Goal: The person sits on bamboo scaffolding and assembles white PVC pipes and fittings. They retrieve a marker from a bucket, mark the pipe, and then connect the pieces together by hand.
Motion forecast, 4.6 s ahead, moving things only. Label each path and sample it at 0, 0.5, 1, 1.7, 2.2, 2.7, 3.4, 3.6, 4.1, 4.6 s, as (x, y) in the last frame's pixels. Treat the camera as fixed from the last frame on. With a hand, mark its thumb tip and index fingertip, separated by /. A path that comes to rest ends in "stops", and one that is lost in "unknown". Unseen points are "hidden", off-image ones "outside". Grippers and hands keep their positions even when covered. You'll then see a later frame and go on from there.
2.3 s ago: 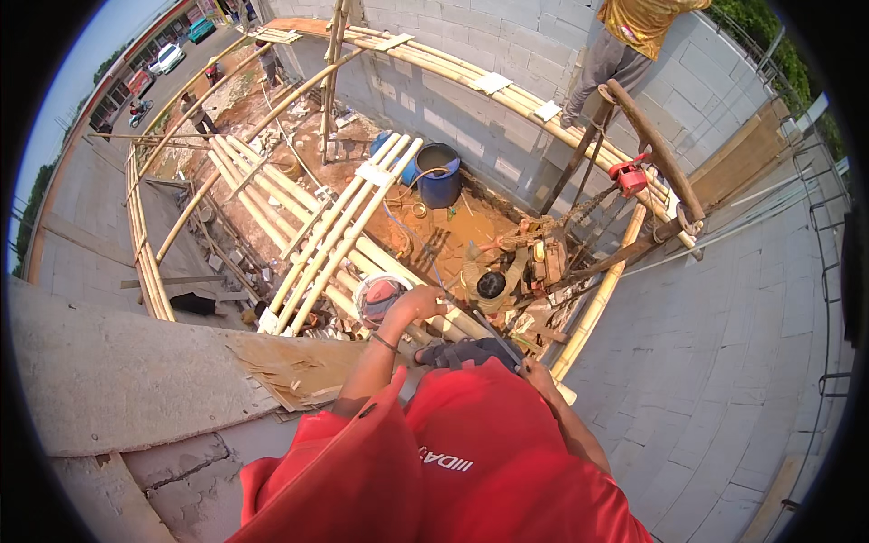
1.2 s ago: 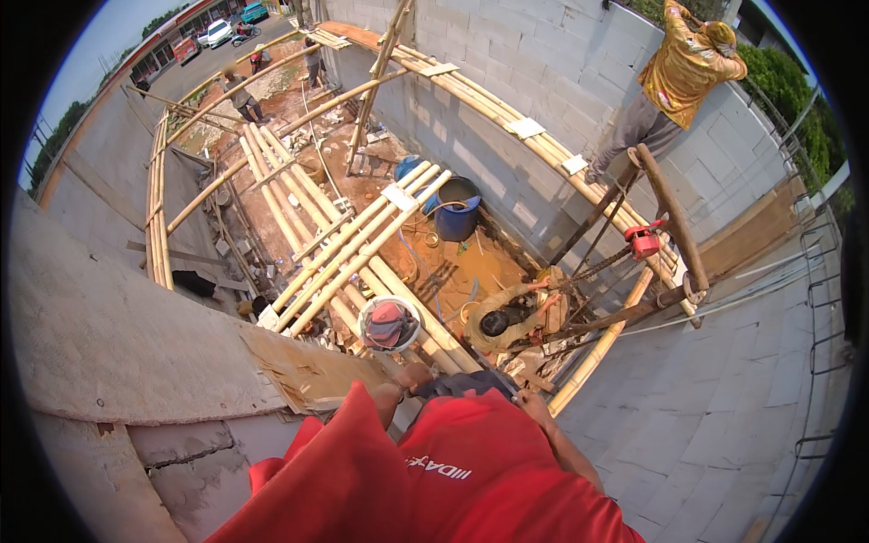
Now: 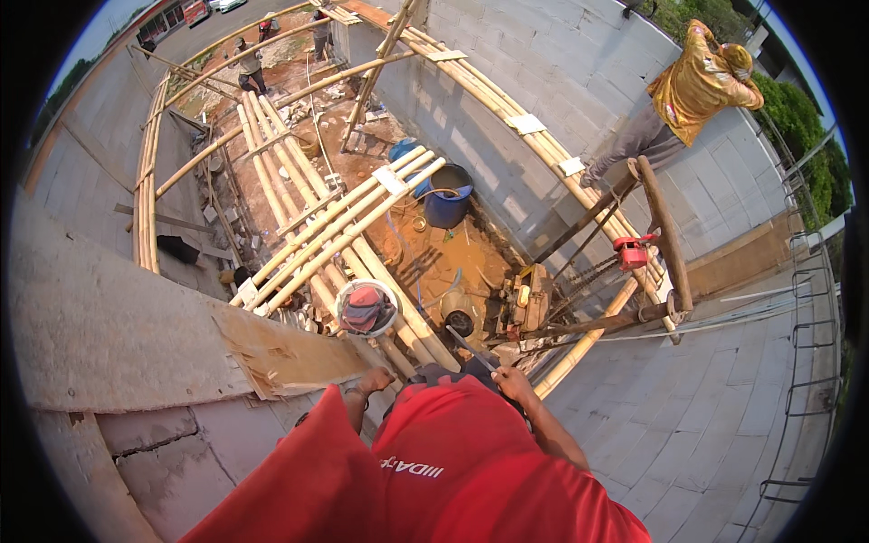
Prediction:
hacksaw blade: (472, 350) (495, 377) (494, 365) (494, 372) (497, 367) (494, 371) (491, 374) (490, 375) (488, 377) (483, 362)
left hand: (397, 377)/(390, 383) (411, 383)/(403, 388) (408, 399)/(403, 407) (411, 395)/(403, 400) (411, 391)/(404, 394) (407, 392)/(402, 395) (401, 405)/(396, 411) (401, 409)/(396, 415) (408, 400)/(400, 404) (408, 396)/(401, 402)
right hand: (492, 376)/(496, 381) (506, 395)/(507, 397) (512, 383)/(514, 384) (510, 390)/(511, 391) (511, 382)/(514, 385) (510, 386)/(512, 389) (505, 396)/(507, 397) (501, 394)/(504, 396) (505, 392)/(506, 392) (503, 382)/(506, 383)

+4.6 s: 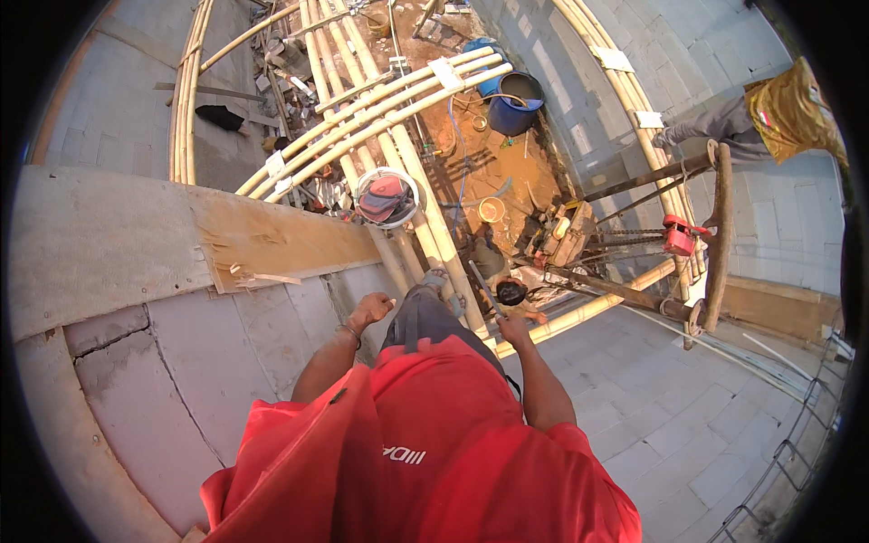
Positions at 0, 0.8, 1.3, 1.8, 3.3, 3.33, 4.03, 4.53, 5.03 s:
white PVC pipe: hidden hidden hidden hidden (328, 184) (326, 183) (318, 190) (349, 204) (362, 231)
grey PVC elbow fitting: hidden hidden hidden hidden (339, 193) (337, 191) (350, 166) (388, 165) hidden
hacksaw blade: (485, 288) (371, 202) (317, 210) hidden hidden hidden hidden (357, 233) (376, 242)
left hand: (394, 302)/(388, 305) (397, 226)/(400, 225) (323, 206)/(333, 208) (329, 215)/(337, 217) (418, 221)/(425, 230) (413, 219)/(420, 227) (337, 199)/(346, 193) (351, 207)/(362, 207) (372, 220)/(381, 223)
right hand: (497, 316)/(500, 318) (412, 226)/(408, 232) (357, 214)/(359, 215) (347, 192)/(351, 191) (337, 192)/(339, 186) (338, 190)/(340, 185) (351, 151)/(348, 156) (344, 169)/(343, 163) (350, 188)/(344, 179)

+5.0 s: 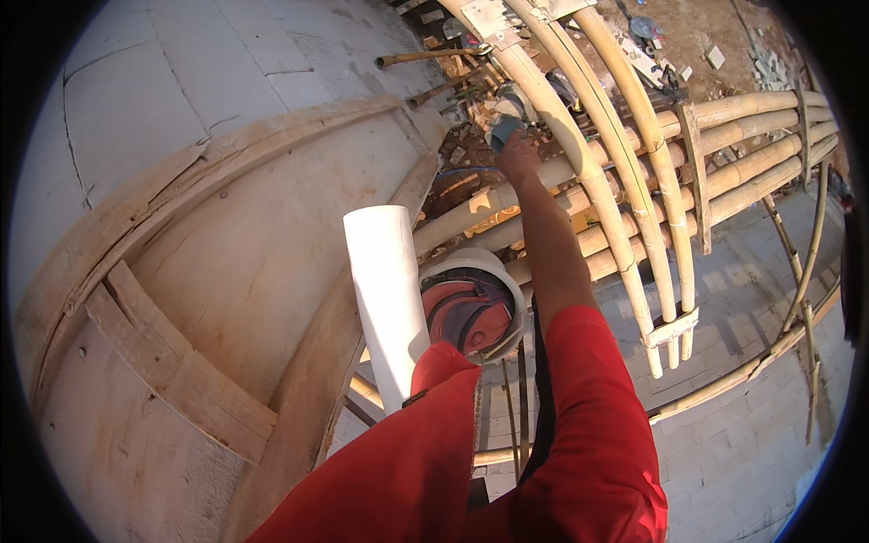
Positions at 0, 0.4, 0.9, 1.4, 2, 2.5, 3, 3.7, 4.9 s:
white PVC pipe: (388, 301) (378, 284) (395, 257) (490, 484) (509, 522) outside (426, 459) (434, 343) (458, 315)
grey PVC elbow fitting: hidden hidden hidden (380, 477) (351, 432) (314, 445) (321, 438) (339, 292) (369, 243)
grey PVC elbow fitting: (505, 132) (510, 138) (557, 317) outside outside (393, 535) (370, 484) (390, 405) (398, 363)
hacksaw blade: (358, 411) (342, 402) hidden hidden hidden hidden hidden (414, 330) (423, 291)
left hand: (405, 359)/(408, 351) (406, 360)/(404, 350) (405, 418)/(396, 383) (415, 540)/(416, 472) (417, 523)/(419, 458) (370, 535)/(375, 491) (367, 474)/(379, 441) (375, 336)/(402, 313) (411, 291)/(422, 278)
right hand: (502, 150)/(522, 131) (518, 142)/(528, 136) (545, 306)/(534, 294) (536, 487)/(528, 476) (467, 509)/(467, 499) (378, 508)/(376, 501) (358, 467)/(358, 460) (402, 383)/(405, 376) (421, 340)/(424, 331)

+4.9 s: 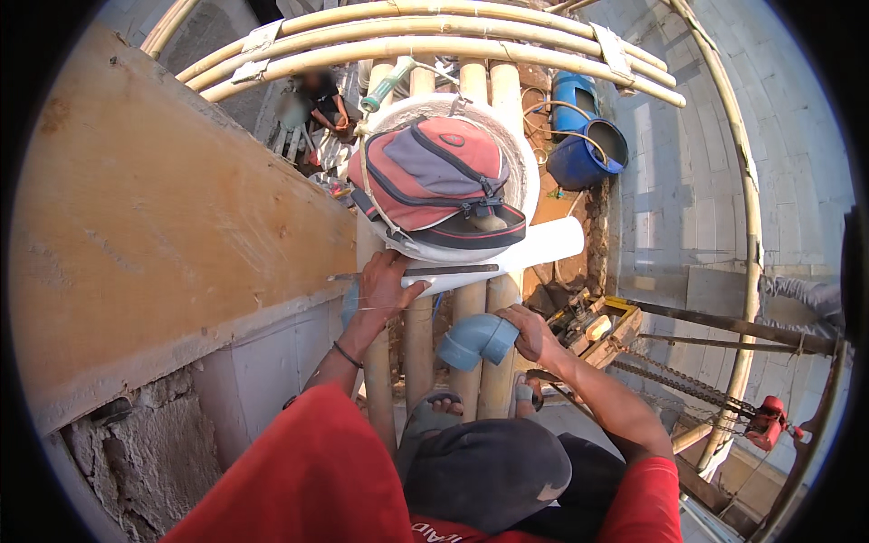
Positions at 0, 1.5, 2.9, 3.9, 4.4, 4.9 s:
white PVC pipe: (496, 258) (487, 257) (487, 257) (529, 282) (616, 328) (618, 329)
grey PVC elbow fitting: (350, 304) (369, 292) (369, 292) (398, 308) (509, 305) (519, 325)
grey PVC elbow fitting: (477, 341) (421, 358) (436, 384) stops
hacksaw blade: (432, 271) (445, 262) (489, 310) (666, 289) (721, 376) (722, 378)
left hand: (423, 287)/(413, 258) (403, 272)/(402, 257) (455, 339)/(453, 339) (409, 314)/(403, 267) (500, 317)/(516, 266) (512, 327)/(522, 283)
right hand: (504, 330)/(494, 317) (451, 369)/(452, 339) (460, 337)/(460, 320) (646, 299)/(654, 303) (712, 370)/(696, 377) (720, 358)/(705, 368)

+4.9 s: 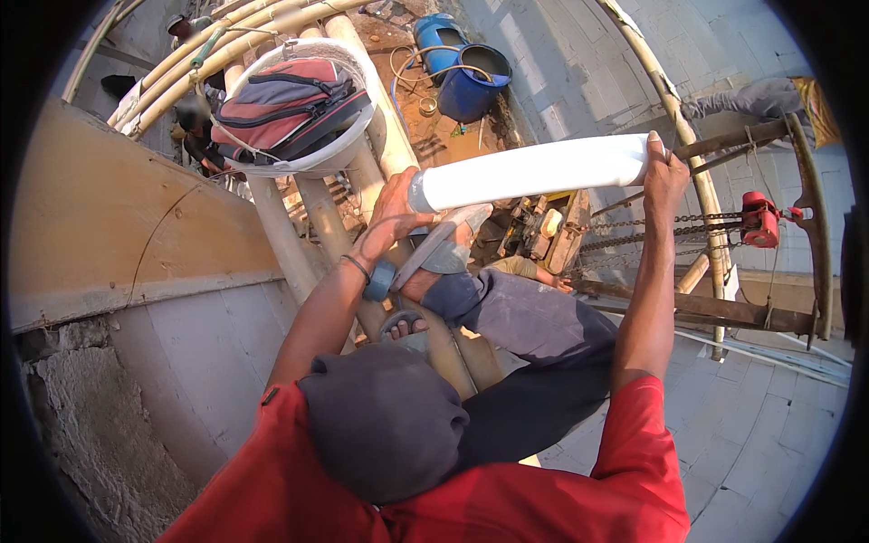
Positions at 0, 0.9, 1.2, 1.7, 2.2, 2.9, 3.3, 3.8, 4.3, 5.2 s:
white PVC pipe: (536, 167) (519, 163) (450, 193) (418, 197) (435, 201) (384, 162) (408, 156) (426, 177) (443, 193) (381, 189)
grey PVC elbow fitting: (418, 193) (320, 213) (311, 242) (299, 244) stops
hacksaw blade: (671, 154) (676, 157) (598, 167) (562, 147) (545, 122) (565, 121) (467, 157) hidden hidden (468, 126)
left hand: (430, 216)/(417, 171) (328, 243)/(315, 190) (317, 272)/(300, 221) (312, 218)/(307, 191) (362, 288)/(352, 237) (323, 275)/(318, 234) (355, 265)/(347, 228) (375, 281)/(368, 244) (390, 287)/(380, 252) (338, 274)/(319, 236)
right hand: (653, 132)/(647, 155) (655, 139)/(644, 149) (579, 158)/(567, 173) (544, 141)/(530, 156) (530, 127)/(522, 149) (565, 106)/(555, 114) (472, 146)/(472, 152) (449, 171)/(443, 179) (441, 188)/(436, 196) (491, 149)/(484, 152)

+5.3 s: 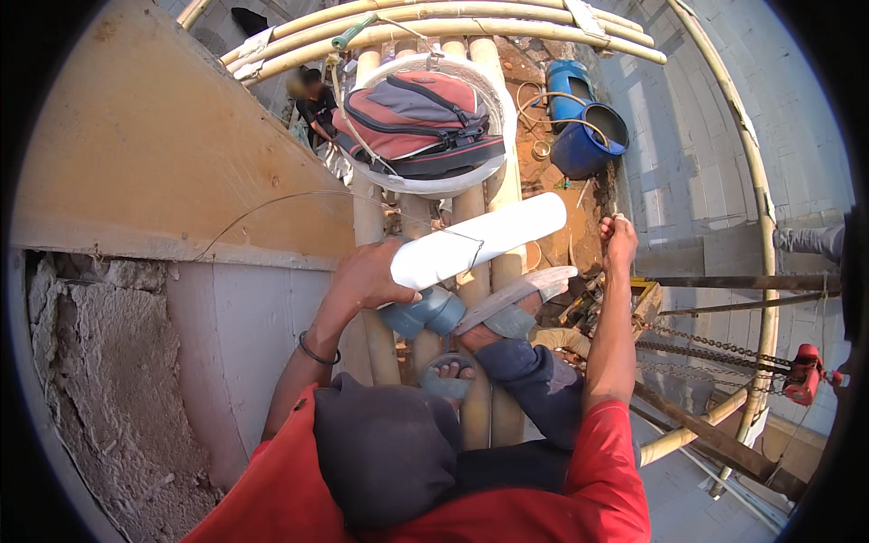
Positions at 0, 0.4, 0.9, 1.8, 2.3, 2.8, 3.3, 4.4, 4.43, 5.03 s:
white PVC pipe: (479, 240) (472, 258) (446, 253) (428, 260) stops
left hand: (413, 300)/(403, 257) (407, 315)/(389, 274) (417, 285)/(403, 250) (445, 132)/(444, 132) (364, 113)/(357, 110) (401, 177)/(391, 159) (392, 193)/(387, 160) (368, 94)/(359, 98) (371, 99)/(361, 100) (364, 114)/(356, 98)
right hand: (615, 215)/(607, 215) (421, 337)/(405, 306) (468, 182)/(465, 167) (461, 124)/(453, 115) (457, 133)/(459, 119) (458, 88)/(464, 89) (384, 139)/(381, 125) (400, 144)/(409, 115) (394, 142)/(401, 118) (407, 121)/(394, 110)

